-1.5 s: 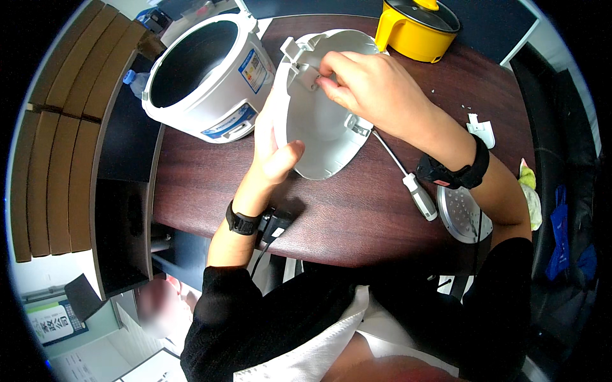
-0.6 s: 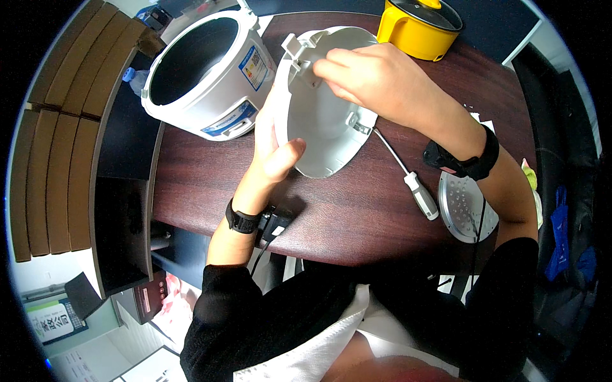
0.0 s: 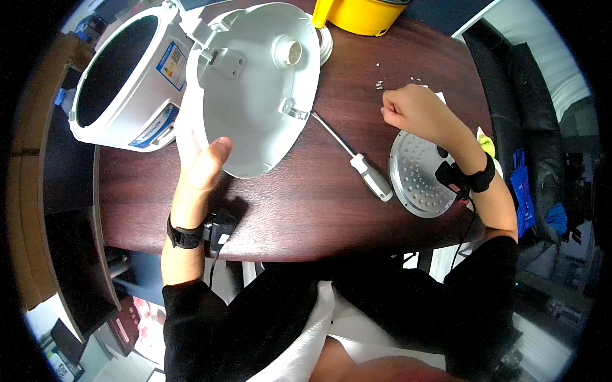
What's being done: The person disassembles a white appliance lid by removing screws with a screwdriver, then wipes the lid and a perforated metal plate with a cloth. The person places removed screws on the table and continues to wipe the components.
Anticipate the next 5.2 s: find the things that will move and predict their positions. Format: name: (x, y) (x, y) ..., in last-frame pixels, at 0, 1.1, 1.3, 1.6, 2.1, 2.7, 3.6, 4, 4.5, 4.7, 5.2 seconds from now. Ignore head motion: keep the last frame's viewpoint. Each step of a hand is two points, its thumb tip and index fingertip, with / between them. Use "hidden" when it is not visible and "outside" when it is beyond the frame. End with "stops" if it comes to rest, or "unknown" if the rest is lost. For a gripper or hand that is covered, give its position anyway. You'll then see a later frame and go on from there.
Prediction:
white round appliance lid: (254, 91) (244, 89) (237, 91) (242, 92) (244, 93) (244, 98) (256, 162) (242, 142) (315, 90) (296, 118) (300, 178)
white plastic lid handle: hidden hidden hidden hidden hidden hidden (246, 128) (271, 137) (215, 125) (197, 124) (200, 144)
left hand: (227, 138)/(212, 64) (191, 128)/(200, 92) (180, 129)/(200, 101) (180, 126)/(201, 88) (177, 118)/(197, 93) (179, 121)/(202, 95) (288, 176)/(249, 70) (277, 120)/(272, 104) (215, 118)/(224, 109) (182, 104)/(203, 105) (147, 106)/(184, 117)
right hand: (386, 109)/(396, 110) (428, 180)/(433, 178) (435, 204)/(440, 201) (431, 214)/(447, 215) (446, 209)/(461, 213) (448, 205)/(458, 211) (314, 234)/(311, 146) (307, 132)/(304, 103) (384, 77)/(378, 54) (376, 90)/(361, 70) (354, 150)/(333, 153)

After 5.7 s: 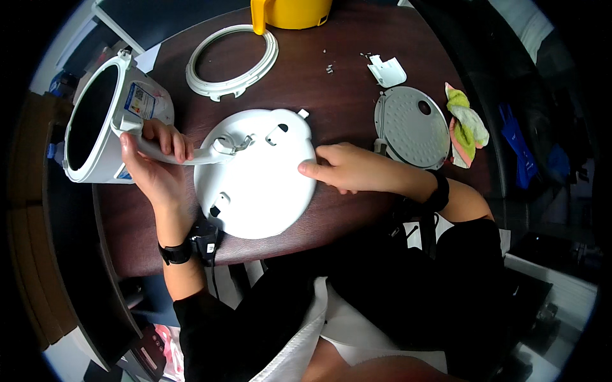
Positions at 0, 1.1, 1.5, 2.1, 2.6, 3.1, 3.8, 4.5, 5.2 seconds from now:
white plastic lid handle: (174, 155) (176, 157) (176, 157) (176, 157) (177, 157) (179, 157) (180, 159) (215, 136) (266, 116)
yellow, white and pink cloth: (466, 127) (466, 127) (466, 127) (466, 127) (466, 127) (466, 127) (466, 127) (487, 130) (336, 60)
small metal screw: hidden hidden hidden hidden (375, 83) (347, 77) (331, 66) hidden hidden
left hand: (121, 136)/(154, 139) (127, 135)/(159, 140) (127, 136)/(159, 139) (127, 136)/(160, 139) (129, 137)/(161, 140) (130, 135)/(163, 138) (130, 138)/(166, 138) (141, 84)/(195, 94) (233, 9)/(253, 7)
right hand: (304, 167)/(319, 173) (379, 87)/(386, 87) (384, 91)/(389, 90) (386, 98)/(396, 97) (379, 78)/(377, 86) (348, 75)/(351, 82) (420, 85)/(428, 84) (488, 122)/(487, 107) (298, 100)/(287, 52)

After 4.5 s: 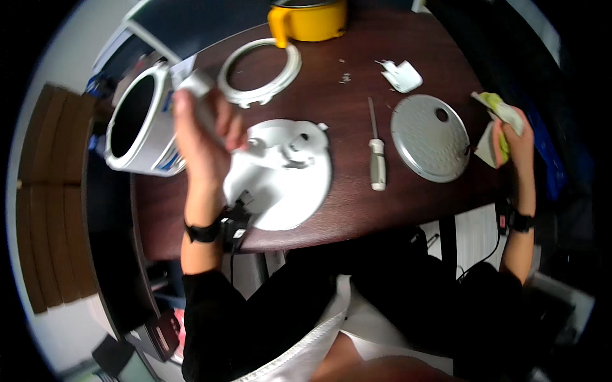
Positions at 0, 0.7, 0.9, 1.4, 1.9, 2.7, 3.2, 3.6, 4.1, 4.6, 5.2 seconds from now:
white plastic lid handle: (234, 134) (265, 116) (233, 102) (264, 79) (247, 106) (274, 86) (286, 98) (265, 98) (273, 73) stops
yellow, white and pink cloth: (499, 129) (284, 76) (315, 60) (291, 114) (387, 56) (308, 98) (306, 51) (309, 99) (312, 77) (305, 74) (296, 52)
left hand: (176, 93)/(219, 101) (232, 41)/(253, 35) (197, 37)/(230, 38) (251, 32)/(260, 40) (219, 35)/(247, 34) (253, 38)/(265, 19) (278, 48)/(286, 41) (236, 40)/(257, 27) (257, 35)/(268, 21) (284, 38)/(278, 20) (298, 57)/(300, 41)
right hand: (504, 122)/(502, 107) (294, 104)/(281, 67) (327, 55)/(311, 26) (282, 126)/(282, 93) (400, 24)/(400, 6) (306, 109)/(289, 72) (320, 68)/(308, 24) (314, 110)/(307, 82) (305, 60)/(302, 41) (314, 45)/(306, 33) (315, 70)/(295, 32)

